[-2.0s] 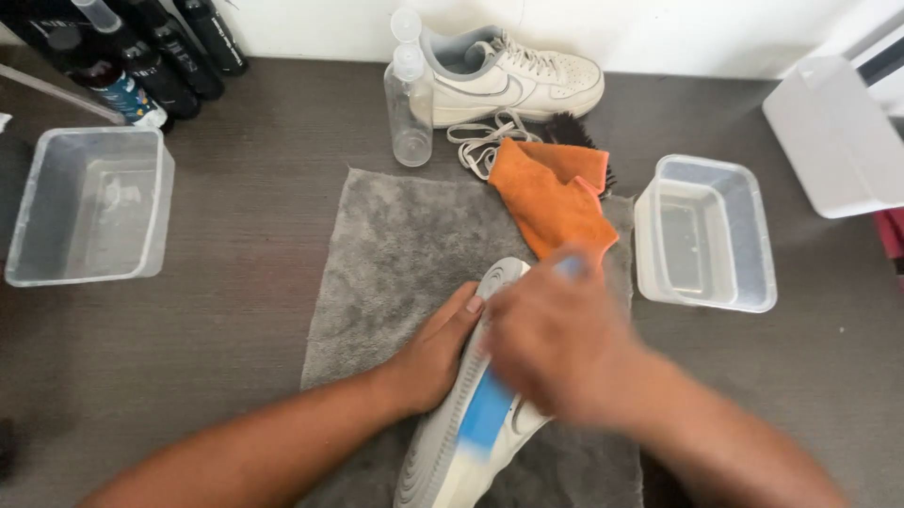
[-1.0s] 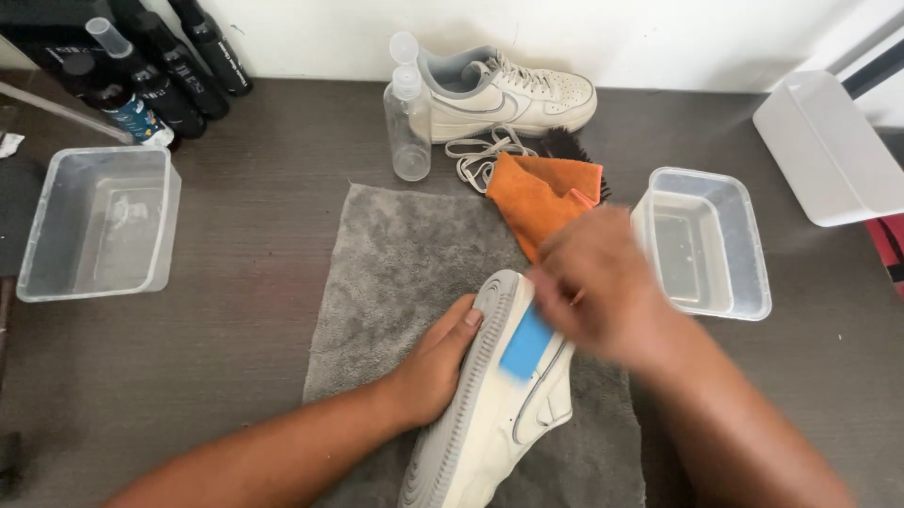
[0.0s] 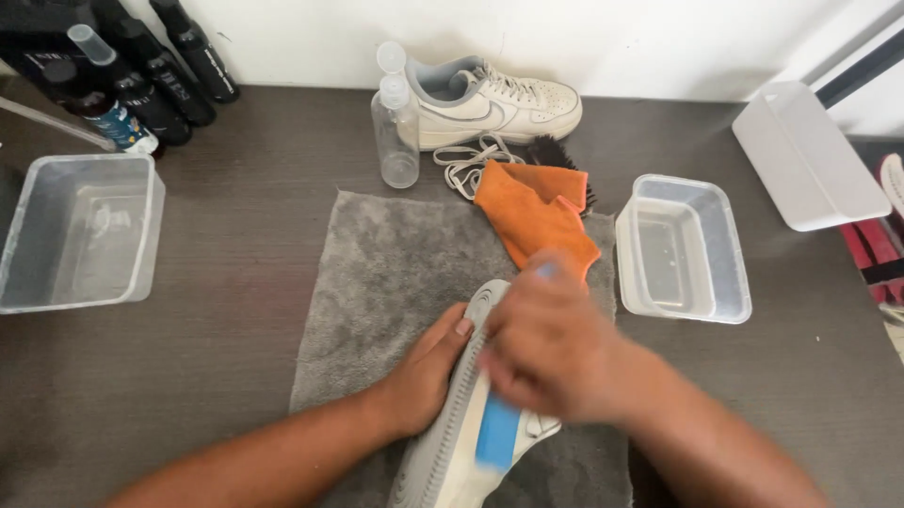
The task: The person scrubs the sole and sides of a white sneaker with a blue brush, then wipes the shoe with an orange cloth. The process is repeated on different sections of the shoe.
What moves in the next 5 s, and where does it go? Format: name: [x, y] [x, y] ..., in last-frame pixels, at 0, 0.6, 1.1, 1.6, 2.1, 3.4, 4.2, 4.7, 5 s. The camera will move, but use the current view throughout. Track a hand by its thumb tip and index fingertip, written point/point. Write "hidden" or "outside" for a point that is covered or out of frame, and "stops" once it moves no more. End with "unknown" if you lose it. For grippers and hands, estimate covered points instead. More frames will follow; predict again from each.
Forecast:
white sneaker without laces: [465, 412] [493, 404] [489, 407] [477, 414] [490, 405] [478, 413] [467, 422] [468, 425] [485, 419]
blue scrub brush: [511, 381] [567, 284] [558, 307] [522, 379] [548, 317] [545, 329] [519, 346] [519, 369] [545, 328]
left hand: [468, 317]/[495, 325] [470, 321]/[495, 337] [471, 321]/[501, 330] [472, 324]/[500, 327] [474, 325]/[501, 332] [472, 319]/[490, 338] [471, 321]/[492, 334] [478, 327]/[493, 346] [481, 328]/[501, 344]
right hand: [495, 334]/[520, 338] [546, 258]/[570, 281] [539, 277]/[564, 292] [499, 346]/[524, 343] [524, 295]/[551, 306] [525, 296]/[555, 318] [502, 311]/[535, 330] [500, 337]/[521, 339] [509, 299]/[544, 312]

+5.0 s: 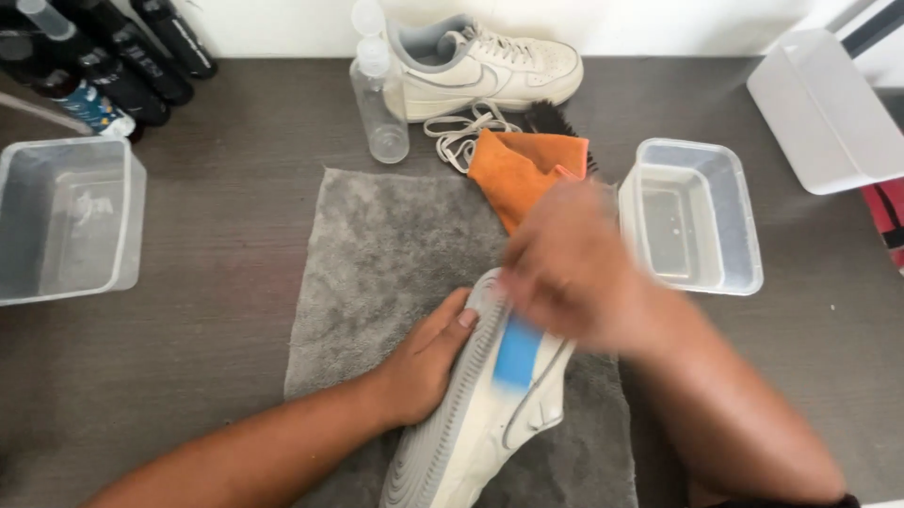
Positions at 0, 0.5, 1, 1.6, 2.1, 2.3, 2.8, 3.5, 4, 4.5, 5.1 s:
white sneaker without laces: [477, 399] [487, 400] [501, 392] [482, 406] [481, 391] [451, 409] [471, 400] [457, 405] [490, 392] stops
blue scrub brush: [534, 308] [545, 302] [578, 263] [539, 331] [559, 287] [486, 405] [521, 323] [503, 375] [555, 286] [560, 284] [554, 290]
left hand: [472, 307]/[495, 322] [471, 305]/[500, 310] [476, 309]/[507, 304] [475, 315]/[501, 298] [467, 307]/[495, 309] [470, 305]/[486, 326] [463, 303]/[490, 311] [468, 307]/[487, 321] [470, 306]/[498, 309] stops
right hand: [495, 278]/[533, 291] [501, 285]/[535, 289] [542, 229]/[575, 248] [504, 320]/[509, 324] [525, 253]/[556, 274] [454, 377]/[485, 378] [499, 294]/[526, 311] [474, 355]/[504, 357] [536, 260]/[559, 277] [548, 243]/[572, 264] [537, 255]/[560, 273]

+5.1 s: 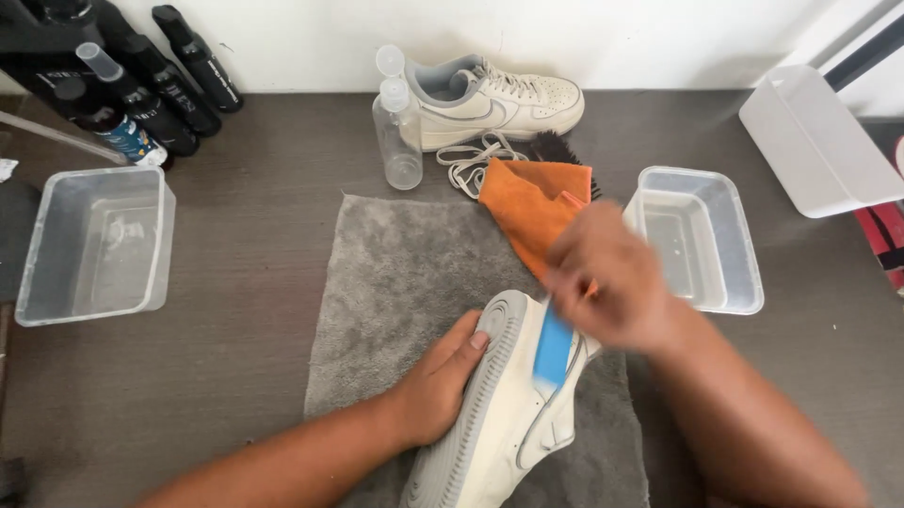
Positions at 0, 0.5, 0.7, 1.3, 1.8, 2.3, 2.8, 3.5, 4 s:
white sneaker without laces: [497, 409] [496, 406] [477, 417] [496, 406] [482, 413] [465, 428] [473, 422] [467, 423] [476, 422]
blue scrub brush: [565, 312] [580, 276] [531, 385] [568, 277] [539, 343] [498, 429] [517, 375] [489, 457] [526, 371]
left hand: [485, 330]/[511, 332] [483, 328]/[507, 338] [484, 331]/[502, 342] [487, 330]/[506, 345] [485, 326]/[501, 345] [480, 324]/[489, 344] [477, 323]/[500, 334] [478, 323]/[489, 340] [480, 326]/[501, 336]
right hand: [549, 279]/[570, 295] [569, 243]/[588, 265] [511, 354]/[538, 354] [558, 247]/[580, 270] [521, 310]/[546, 324] [481, 393]/[513, 398] [502, 343]/[532, 357] [464, 426]/[500, 428] [507, 345]/[531, 351]

